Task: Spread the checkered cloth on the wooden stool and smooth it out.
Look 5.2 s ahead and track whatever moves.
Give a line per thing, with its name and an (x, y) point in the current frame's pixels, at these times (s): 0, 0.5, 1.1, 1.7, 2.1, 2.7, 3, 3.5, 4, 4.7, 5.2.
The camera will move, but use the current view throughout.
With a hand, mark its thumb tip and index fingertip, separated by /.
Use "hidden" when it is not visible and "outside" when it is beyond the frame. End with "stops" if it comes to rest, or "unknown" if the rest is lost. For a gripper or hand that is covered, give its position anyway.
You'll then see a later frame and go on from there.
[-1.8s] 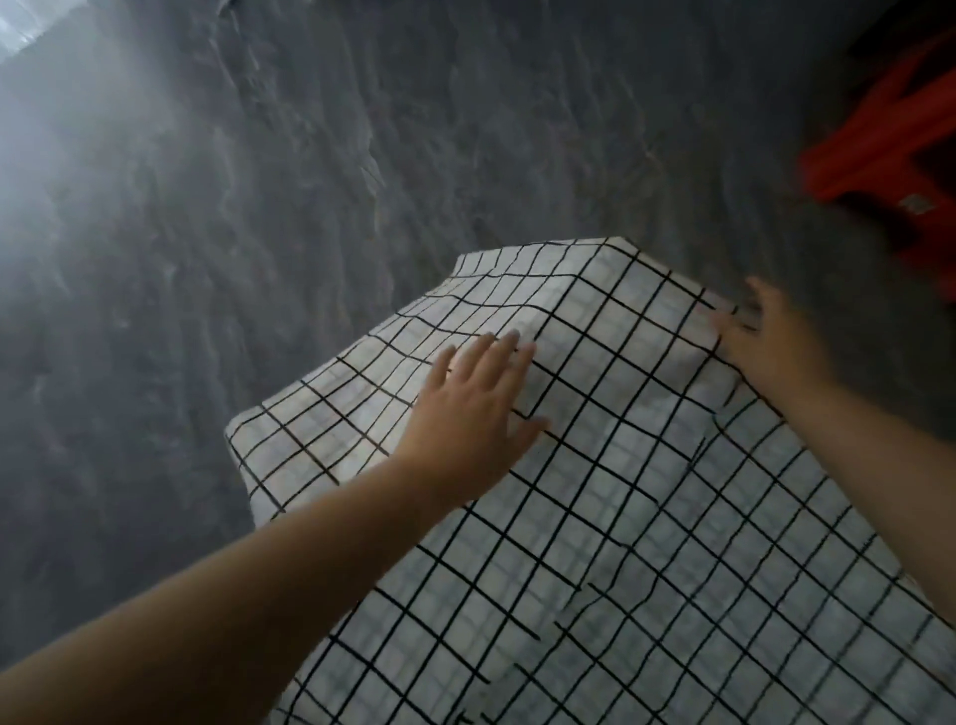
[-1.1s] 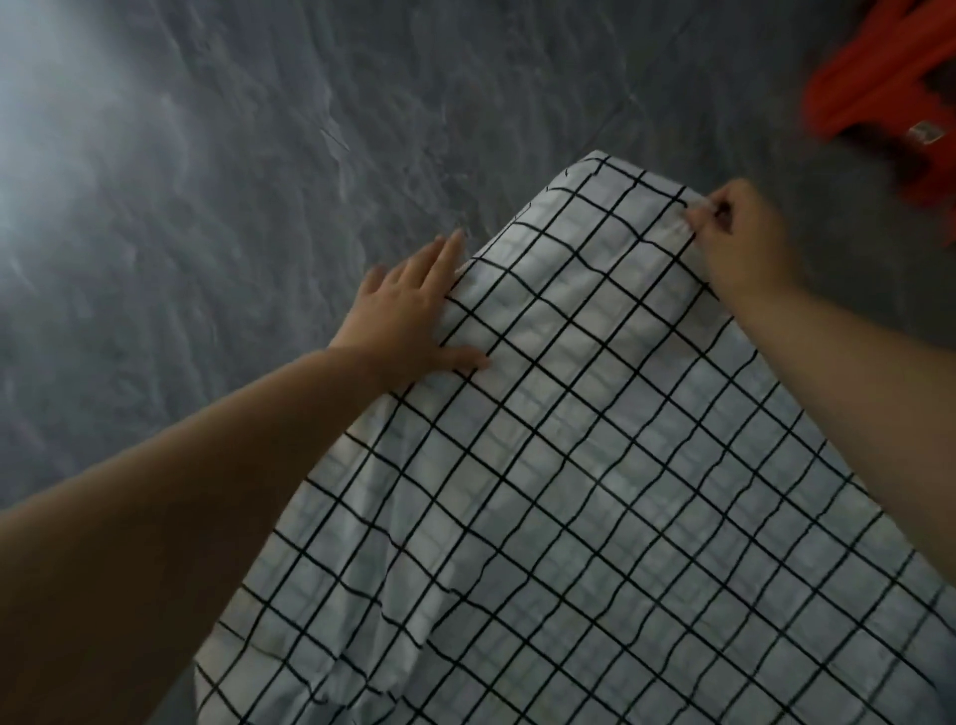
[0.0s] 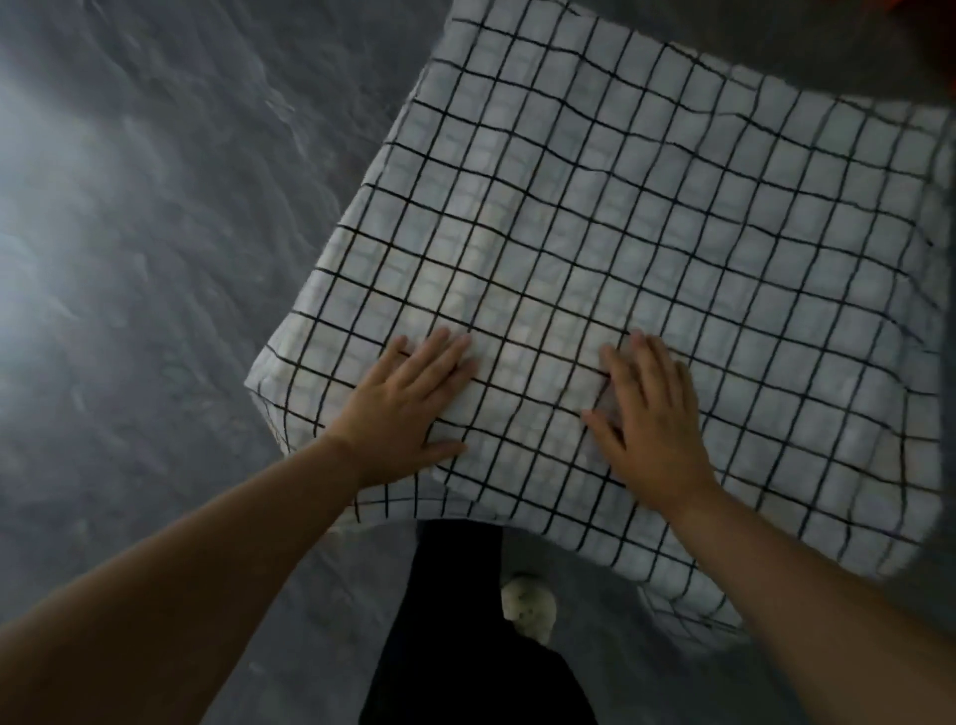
white checkered cloth: (612, 284) (625, 337) (652, 319) (817, 344) (832, 366) (815, 390) (864, 394) (891, 396) (851, 395) (848, 385) (786, 308)
left hand: (462, 439)/(467, 354) (494, 522)/(522, 452) (630, 527)/(612, 468) (887, 444)/outside (888, 475)/(905, 457) (902, 490)/(826, 445) (923, 470)/(880, 425) (955, 394)/outside outside outside (846, 264)/(840, 192)
right hand: (582, 405)/(606, 344) (770, 572)/(838, 533) (918, 530)/(873, 528) (900, 476)/(861, 459) (858, 481)/(851, 459) (856, 500)/(830, 489) (894, 541)/(889, 560) (927, 600)/(912, 630) (843, 609)/(848, 599) (846, 627)/(836, 648) (862, 394)/(898, 345)

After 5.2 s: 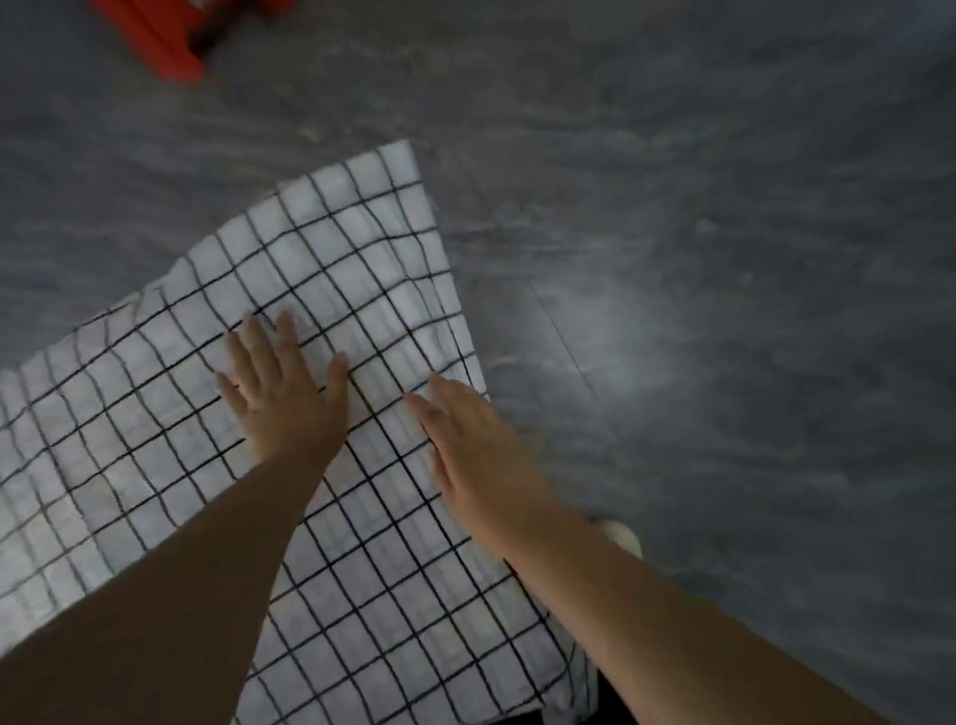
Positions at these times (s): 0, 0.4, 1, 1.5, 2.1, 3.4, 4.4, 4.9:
white checkered cloth: (284, 478) (181, 501) (175, 399) (237, 337) (255, 317) (77, 461) (94, 559) (45, 550)
left hand: (338, 355)/(278, 314) (334, 356)/(267, 315) (341, 325)/(283, 294) (204, 260)/(158, 209) (195, 252)/(195, 260) (222, 278)/(213, 297) (201, 280)/(159, 300) (26, 380)/(22, 449)
right hand: (433, 449)/(414, 393) (399, 409)/(391, 378) (320, 186)/(344, 174) (352, 147)/(365, 132) (383, 135)/(385, 141) (322, 270)/(281, 268) (65, 397)/(63, 440) outside

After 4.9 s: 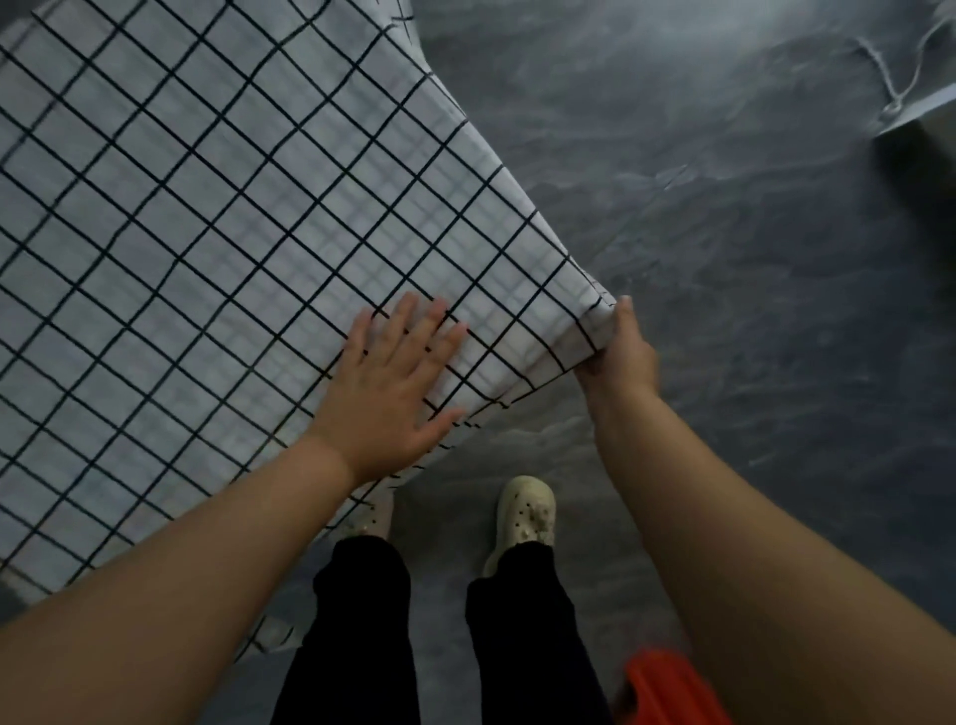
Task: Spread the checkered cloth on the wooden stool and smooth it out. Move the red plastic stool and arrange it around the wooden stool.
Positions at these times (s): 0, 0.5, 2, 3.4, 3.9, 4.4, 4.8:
white checkered cloth: (239, 269) (260, 265) (340, 295) stops
plain red plastic stool: (672, 692) (672, 692) (672, 692) (672, 692) outside outside outside
left hand: (458, 403)/(451, 321) (460, 449)/(462, 364) (168, 558)/(142, 439) outside outside outside outside
right hand: (616, 299)/(588, 313) (622, 355)/(621, 360) (396, 492)/(479, 410) outside outside outside outside

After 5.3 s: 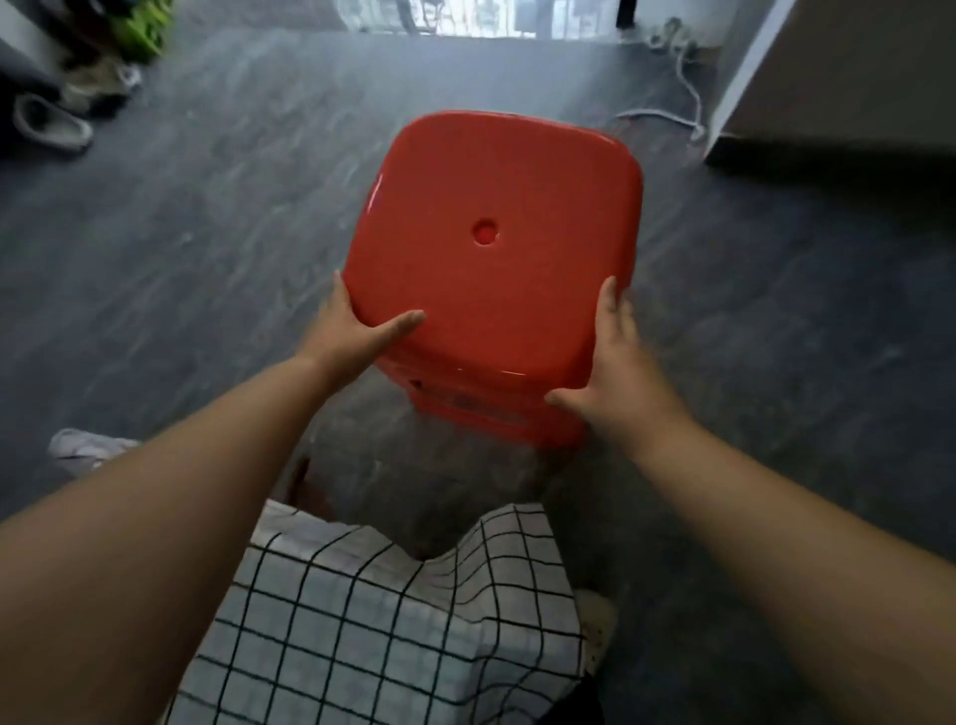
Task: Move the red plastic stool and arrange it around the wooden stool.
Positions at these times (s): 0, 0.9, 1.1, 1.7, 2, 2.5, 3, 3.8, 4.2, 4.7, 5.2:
plain red plastic stool: (490, 257) (416, 284) stops
left hand: (430, 311)/(354, 263) (661, 484)/(619, 377) outside unknown
right hand: (539, 392)/(616, 271) (912, 630)/outside outside unknown

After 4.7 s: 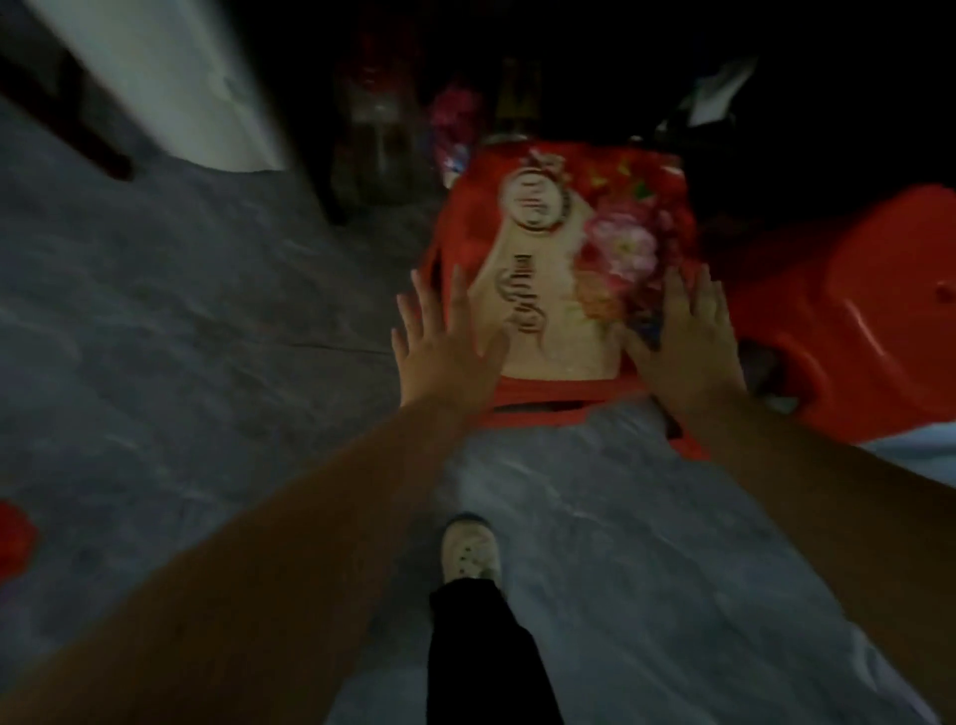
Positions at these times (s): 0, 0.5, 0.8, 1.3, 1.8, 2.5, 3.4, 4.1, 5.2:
red stool with floral top: (568, 269) (543, 306) (269, 566) outside outside hidden hidden hidden hidden
left hand: (507, 323)/(454, 266) (488, 344)/(413, 284) (277, 592)/(178, 537) outside outside unknown
right hand: (614, 321)/(679, 263) (593, 346)/(663, 285) (403, 530)/(455, 421) outside outside unknown

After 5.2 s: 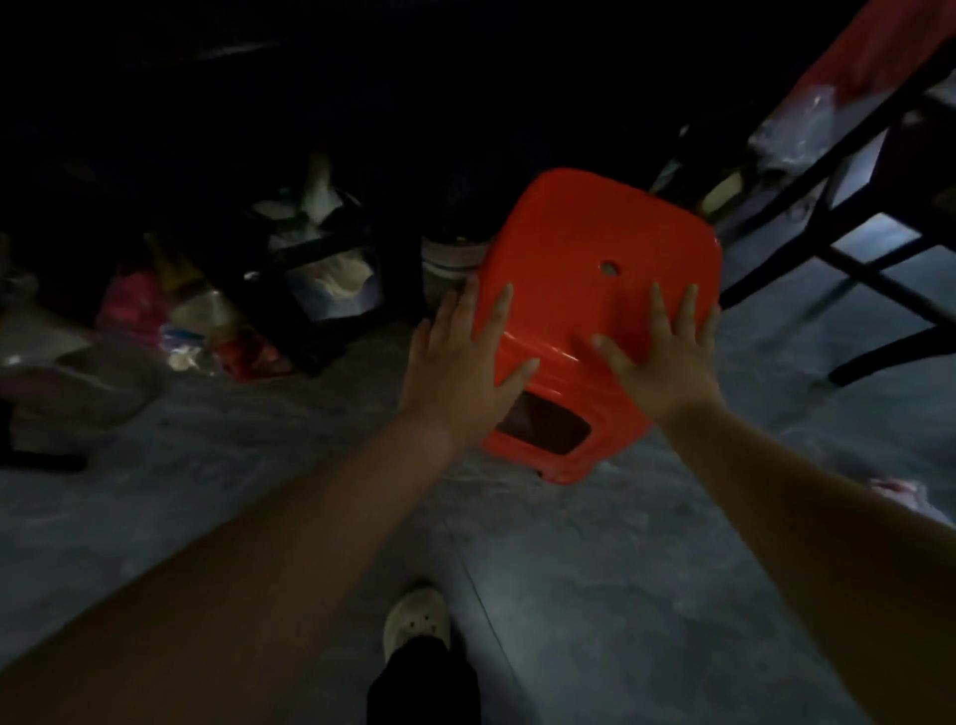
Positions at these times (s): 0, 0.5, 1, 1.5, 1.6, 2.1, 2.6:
plain red plastic stool: (590, 306) (593, 291) (491, 466) outside outside outside hidden
left hand: (531, 358)/(501, 277) (557, 312)/(500, 240) (477, 578)/(409, 520) outside outside outside unknown
right hand: (596, 333)/(663, 280) (624, 312)/(700, 300) (524, 550)/(601, 465) outside outside outside unknown

